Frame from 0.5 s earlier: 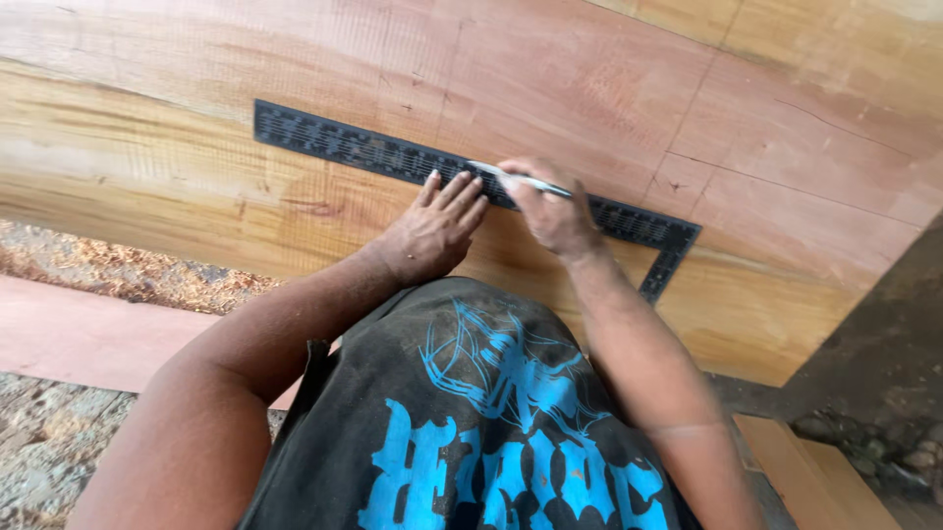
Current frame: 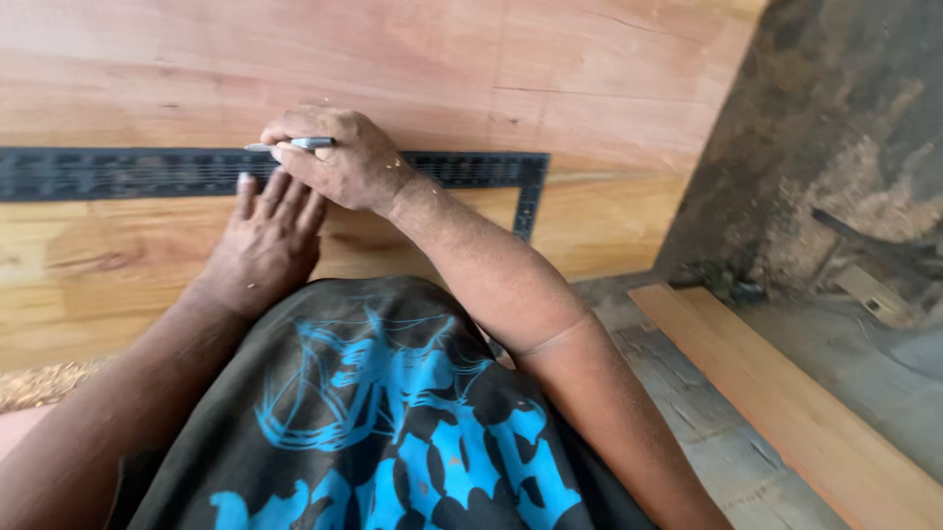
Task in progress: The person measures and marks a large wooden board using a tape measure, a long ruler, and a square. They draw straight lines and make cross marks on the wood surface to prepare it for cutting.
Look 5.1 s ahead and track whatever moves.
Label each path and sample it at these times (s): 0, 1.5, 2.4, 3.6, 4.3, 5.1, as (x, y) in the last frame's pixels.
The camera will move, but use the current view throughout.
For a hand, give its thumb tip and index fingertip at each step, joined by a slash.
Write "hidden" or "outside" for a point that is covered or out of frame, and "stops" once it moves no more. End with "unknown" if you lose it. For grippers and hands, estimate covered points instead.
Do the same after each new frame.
black metal carpenter's square: (280, 172) (264, 174) (272, 176) (274, 178) (246, 173) (260, 174)
silver and black pen: (295, 144) (540, 206) (550, 200) (553, 200) (485, 150) (585, 169)
left hand: (323, 229)/(333, 169) (328, 242)/(324, 182) stops
right hand: (270, 146)/(260, 135) (510, 208)/(537, 209) (518, 206)/(539, 205) (520, 208)/(544, 201) (469, 144)/(470, 150) (567, 160)/(566, 159)

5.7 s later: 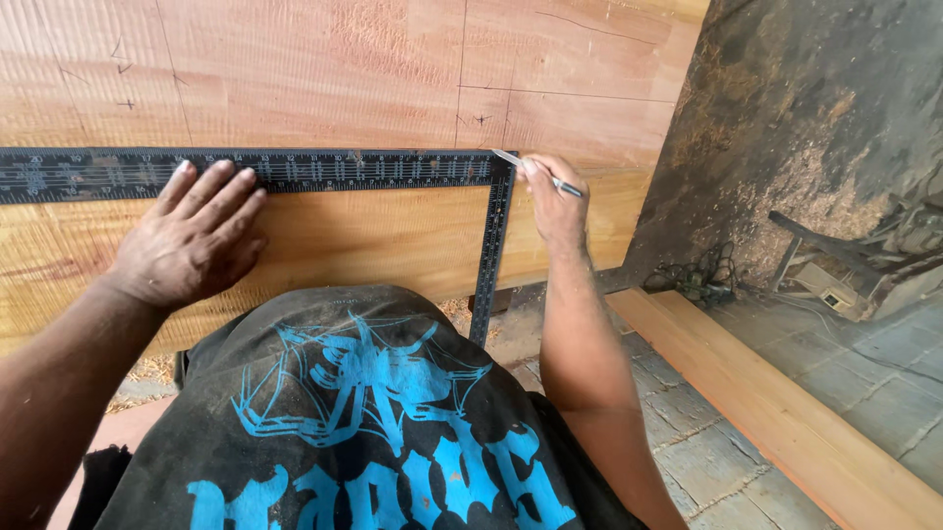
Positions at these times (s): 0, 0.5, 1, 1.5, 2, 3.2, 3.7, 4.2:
black metal carpenter's square: (214, 169) (221, 165) (212, 148) (212, 131) (234, 94) outside outside outside
silver and black pen: (539, 174) (542, 155) (552, 144) (575, 137) hidden (324, 242) (236, 290) (194, 293)
left hand: (268, 245)/(269, 177) (288, 227)/(278, 151) (289, 213)/(276, 126) (285, 187)/(277, 99) (215, 141)/(145, 30) (248, 289)/(244, 224) (58, 423)/(60, 351) outside
right hand: (525, 160)/(520, 156) (522, 140)/(517, 142) (527, 121)/(521, 120) (550, 102)/(535, 110) (456, 241)/(470, 254) (265, 211)/(273, 220) (181, 269)/(186, 272) (141, 272)/(150, 274)

